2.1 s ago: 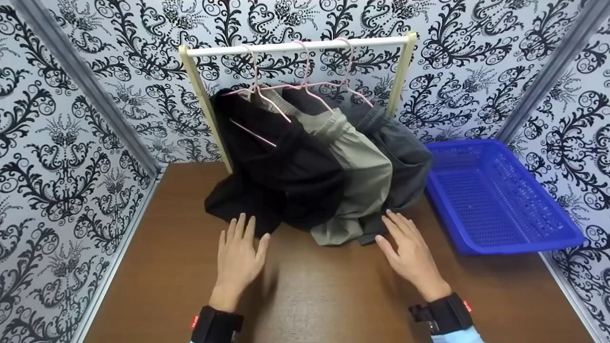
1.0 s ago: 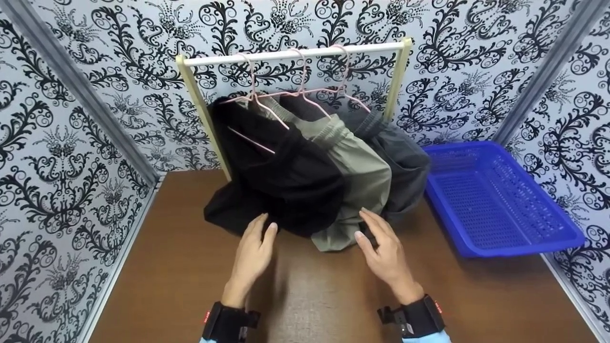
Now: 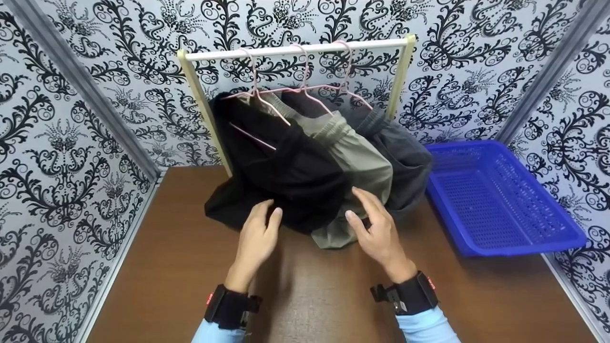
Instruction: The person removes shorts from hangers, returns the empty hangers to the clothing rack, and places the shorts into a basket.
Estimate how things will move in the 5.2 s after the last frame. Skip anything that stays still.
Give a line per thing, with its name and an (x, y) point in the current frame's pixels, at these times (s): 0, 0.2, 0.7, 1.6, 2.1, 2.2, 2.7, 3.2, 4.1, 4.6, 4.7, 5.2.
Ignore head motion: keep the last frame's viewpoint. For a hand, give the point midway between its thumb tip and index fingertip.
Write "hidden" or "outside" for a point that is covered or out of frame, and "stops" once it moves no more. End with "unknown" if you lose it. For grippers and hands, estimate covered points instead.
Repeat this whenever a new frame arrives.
black shorts: (276, 178) (276, 178) (276, 178) (276, 178) (276, 178) (280, 174) (284, 172) (287, 172) (290, 174) (299, 185) (301, 187) (305, 199)
pink wire hanger: (254, 113) (254, 113) (254, 113) (254, 113) (254, 113) (255, 114) (257, 114) (259, 112) (266, 112) (278, 131) (281, 134) (295, 146)
left hand: (278, 207) (279, 203) (280, 190) (279, 184) (278, 186) (279, 186) (279, 187) (280, 187) (279, 189) (277, 189) stops
right hand: (353, 203) (352, 200) (352, 193) (329, 161) (324, 156) (324, 156) (326, 157) (332, 152) (344, 151) (358, 167) (361, 171) (374, 186)

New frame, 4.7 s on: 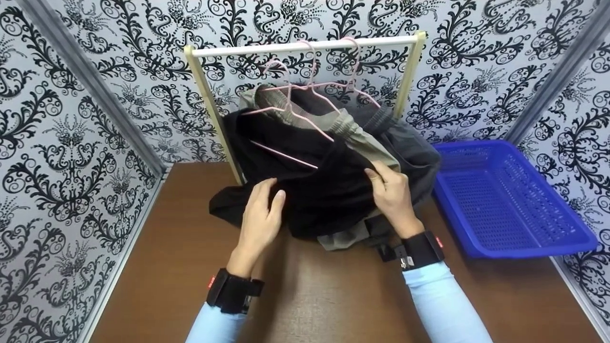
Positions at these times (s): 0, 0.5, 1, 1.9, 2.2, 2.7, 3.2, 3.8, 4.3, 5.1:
black shorts: (307, 186) (310, 198) (311, 206) (318, 214) (319, 218) (323, 221) (328, 224) (327, 227) stops
pink wire hanger: (287, 131) (301, 144) (310, 157) (319, 176) (318, 183) (325, 195) (337, 199) (343, 209) (348, 213) (347, 215)
left hand: (281, 187) (277, 186) (269, 179) (264, 173) (262, 173) (266, 180) (277, 184) (288, 191) (292, 193) (289, 198)
right hand: (367, 170) (380, 186) (392, 196) (402, 211) (401, 218) (405, 224) (412, 226) (408, 238) (404, 245) (400, 247)

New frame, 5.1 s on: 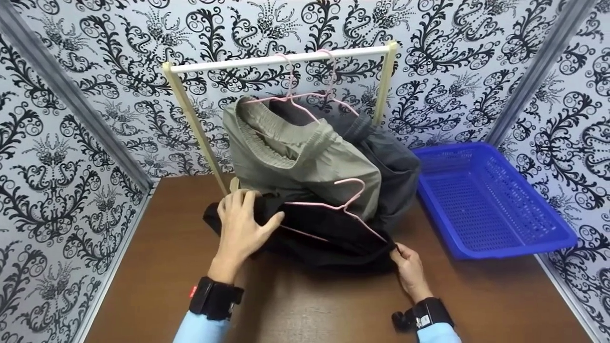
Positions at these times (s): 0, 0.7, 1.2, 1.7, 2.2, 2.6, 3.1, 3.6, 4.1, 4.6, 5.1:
black shorts: (315, 239) (315, 238) (312, 237) (311, 236) (309, 237) (308, 235) stops
pink wire hanger: (332, 223) (332, 222) (329, 222) (329, 221) (327, 220) (325, 218) (326, 218) (325, 216) (324, 214) stops
left hand: (274, 208) (266, 206) (254, 200) (252, 194) (245, 190) (242, 189) (237, 194) (233, 192) (231, 200) (241, 201) (246, 199)

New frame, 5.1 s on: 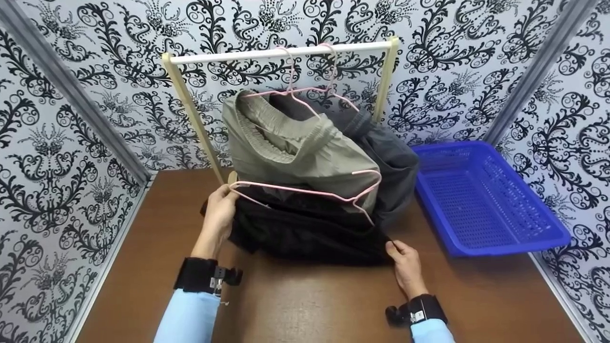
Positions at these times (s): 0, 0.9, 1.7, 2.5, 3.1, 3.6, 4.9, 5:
left hand: (245, 193) (248, 208) (248, 205) (252, 205) (257, 206) (258, 204) (283, 186) (288, 188)

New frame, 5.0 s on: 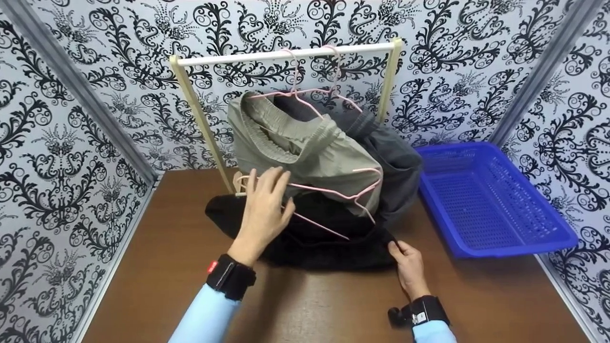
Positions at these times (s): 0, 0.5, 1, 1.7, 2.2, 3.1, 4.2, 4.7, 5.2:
pink wire hanger: (328, 203) (326, 207) (324, 212) (317, 210) (315, 202) (316, 198) (315, 201) (313, 199) (310, 198)
left hand: (291, 187) (309, 195) (314, 201) (304, 196) (298, 191) (305, 183) (303, 188) (298, 187) (294, 185)
right hand: (389, 247) (388, 247) (387, 249) (390, 233) (385, 216) (391, 209) (409, 216) (414, 217) (416, 221)

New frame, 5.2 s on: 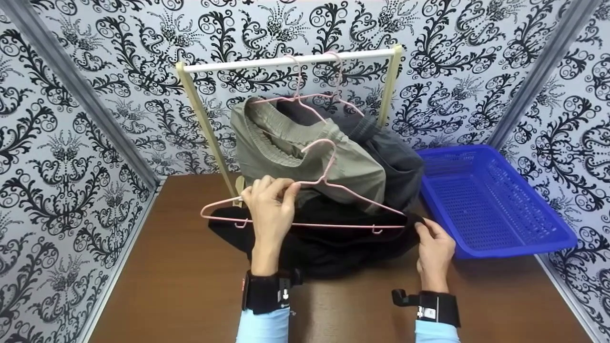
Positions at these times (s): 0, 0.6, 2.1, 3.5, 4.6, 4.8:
pink wire hanger: (315, 201) (314, 201) (322, 203) (329, 196) (333, 162) (330, 154)
right hand: (418, 222) (417, 229) (425, 221) (408, 228) (411, 207) (409, 200)

